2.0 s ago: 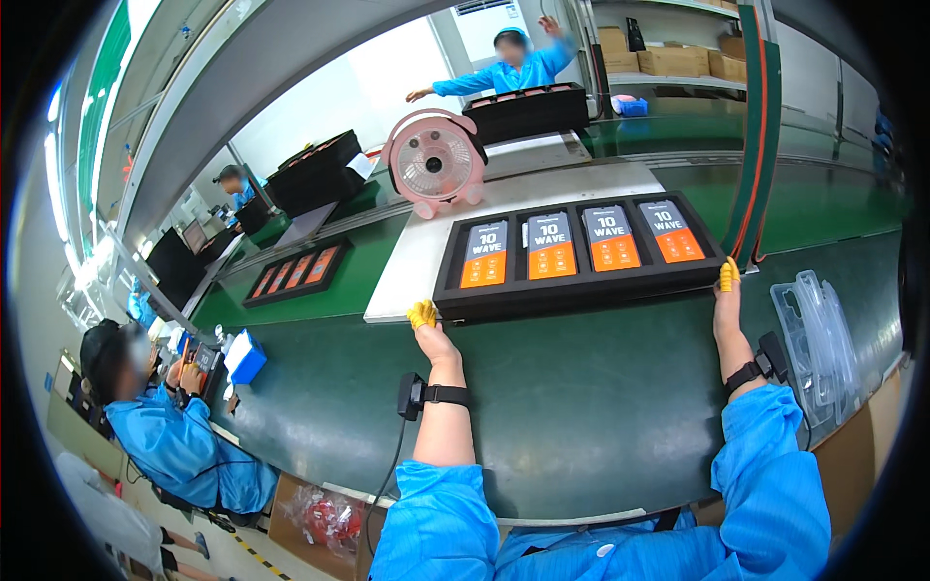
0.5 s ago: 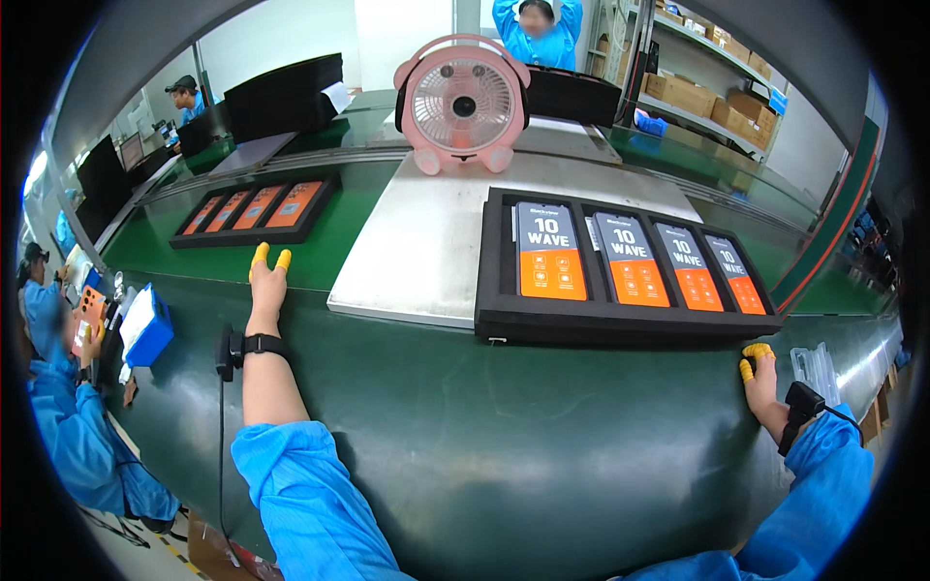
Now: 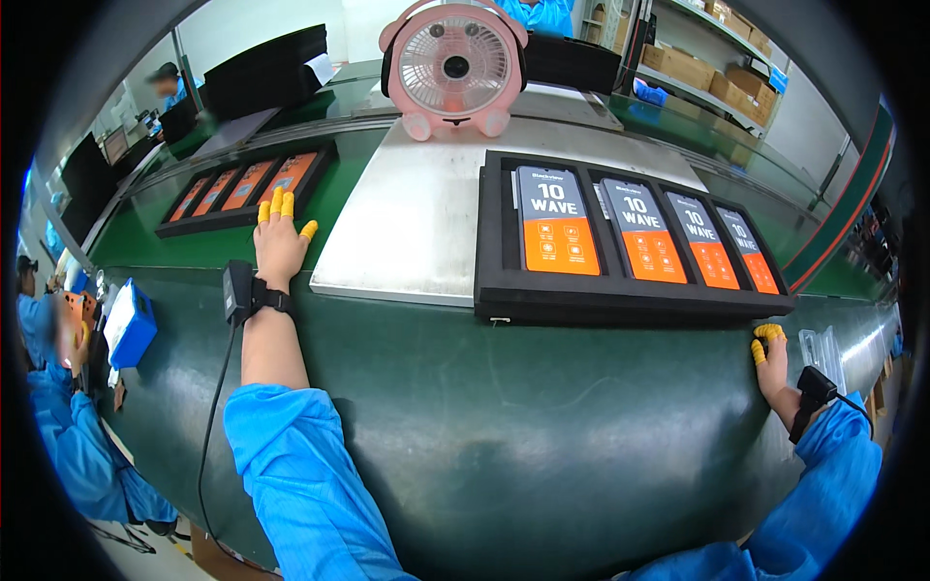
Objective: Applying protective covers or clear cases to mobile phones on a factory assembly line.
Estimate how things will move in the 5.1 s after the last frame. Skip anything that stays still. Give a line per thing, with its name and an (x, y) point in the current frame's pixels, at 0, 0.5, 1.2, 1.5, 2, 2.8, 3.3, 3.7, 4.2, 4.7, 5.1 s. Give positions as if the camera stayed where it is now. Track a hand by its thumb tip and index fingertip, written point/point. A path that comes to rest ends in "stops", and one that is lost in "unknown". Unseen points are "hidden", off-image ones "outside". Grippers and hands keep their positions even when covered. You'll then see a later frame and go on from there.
black foam tray of orange phones: (244, 187) (256, 190) (267, 250) (278, 309) (405, 461) (539, 440) (512, 504) stops
orange phone with 10 WAVE screen film: (289, 177) (289, 177) (313, 274) (356, 375) (508, 486) (520, 417) (512, 379) (512, 379) (486, 360) (751, 419) (719, 484)
orange phone with 10 WAVE screen film: (248, 184) (248, 184) (276, 243) (321, 353) (526, 547) (570, 474) hidden hidden hidden (480, 500) (480, 500)
clear phone case: hidden hidden hidden hidden hidden (818, 377) (728, 464) (699, 467) (735, 488) (735, 488) (739, 473)
left hand: (303, 226)/(285, 194) (312, 219)/(295, 210) (288, 339)/(269, 330) (317, 417)/(292, 409) (446, 497)/(423, 482) (492, 454)/(465, 448) (502, 456)/(452, 459) (464, 441)/(424, 425) (420, 396)/(405, 370) (684, 477)/(663, 421) (665, 519)/(687, 435)
right hand: (757, 343)/(760, 332) (758, 343)/(760, 333) (736, 339)/(742, 328) (725, 334)/(731, 326) (783, 356)/(797, 338) (806, 376)/(815, 363) (747, 422)/(745, 408) (715, 435)/(715, 425) (750, 442)/(758, 417) (755, 440)/(749, 418) (723, 494)/(730, 474)

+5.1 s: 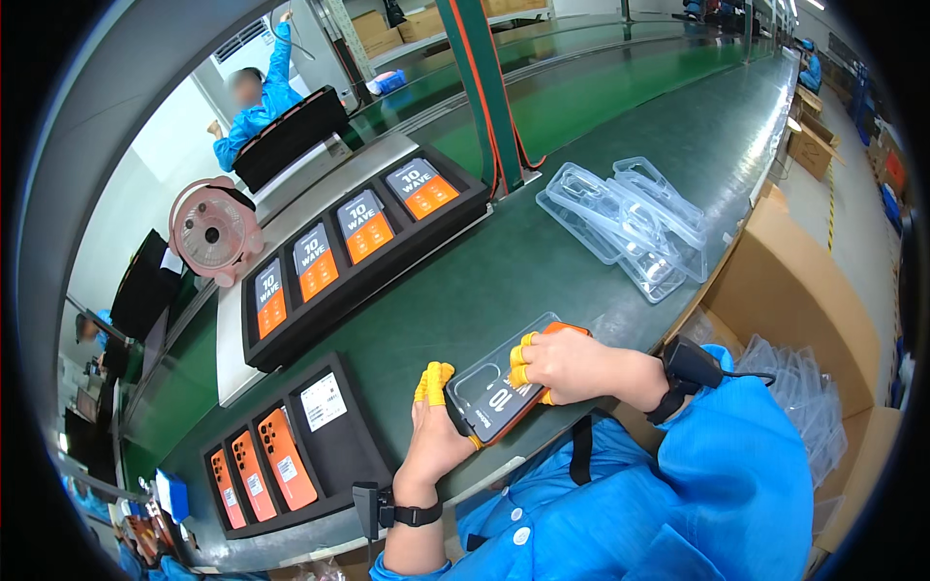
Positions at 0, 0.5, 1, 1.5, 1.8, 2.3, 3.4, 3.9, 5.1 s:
orange phone with 10 WAVE screen film: (511, 383) (484, 374) (483, 367) (464, 367) (460, 356) (448, 353) (466, 324) (461, 321) (332, 422)
clear phone case: (501, 370) (481, 380) (480, 368) (469, 370) (464, 359) (451, 355) (470, 322) (464, 319) (332, 422)
left hand: (494, 432)/(439, 362) (487, 436)/(400, 359) (470, 401)/(449, 385) (439, 398)/(414, 385) (430, 392)/(400, 376) (418, 382)/(393, 371) (452, 384)/(422, 349) (452, 376)/(440, 364) (331, 458)/(336, 462)
right hand: (535, 388)/(517, 370) (507, 402)/(479, 321) (492, 398)/(485, 313) (477, 384)/(484, 320) (472, 377)/(484, 319) (456, 369)/(472, 319) (453, 348)/(455, 314) (446, 341)/(451, 313) (480, 332)/(478, 354)

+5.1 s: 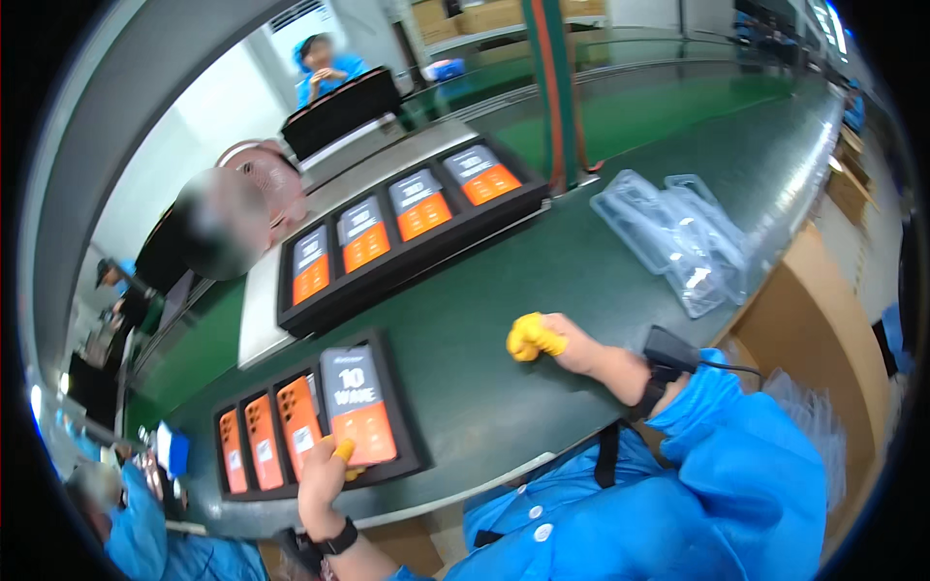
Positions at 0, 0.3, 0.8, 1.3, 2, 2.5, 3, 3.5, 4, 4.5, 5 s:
orange phone with 10 WAVE screen film: (357, 404) (378, 408) (370, 398) stops
orange phone with 10 WAVE screen film: (301, 424) (301, 424) (301, 424) (301, 424) (298, 427) (294, 431) (278, 401) (528, 346) (556, 376) (500, 348) (494, 352)
clear phone case: (357, 404) (378, 408) (370, 398) stops
clear phone case: hidden (684, 230) (675, 227) (530, 344) (559, 357) (549, 366) (595, 374) (595, 374) (559, 384) (503, 352) (499, 354)
left hand: (347, 441)/(351, 445) (363, 431)/(348, 421) (368, 422)/(356, 407) (276, 438)/(267, 434) (294, 444)/(278, 442) (287, 439)/(277, 450) (264, 410)/(250, 406) (458, 375)/(439, 348) (512, 407)/(484, 350) (468, 395)/(409, 346) (446, 387)/(416, 360)
right hand: (524, 328)/(517, 350) (539, 319)/(547, 298) (697, 234)/(701, 219) (559, 353)/(563, 327) (503, 377)/(489, 373) (527, 363)/(517, 357) (525, 367)/(515, 332) (507, 344)/(503, 318) (556, 401)/(536, 345) (493, 391)/(484, 303) (479, 403)/(489, 299)

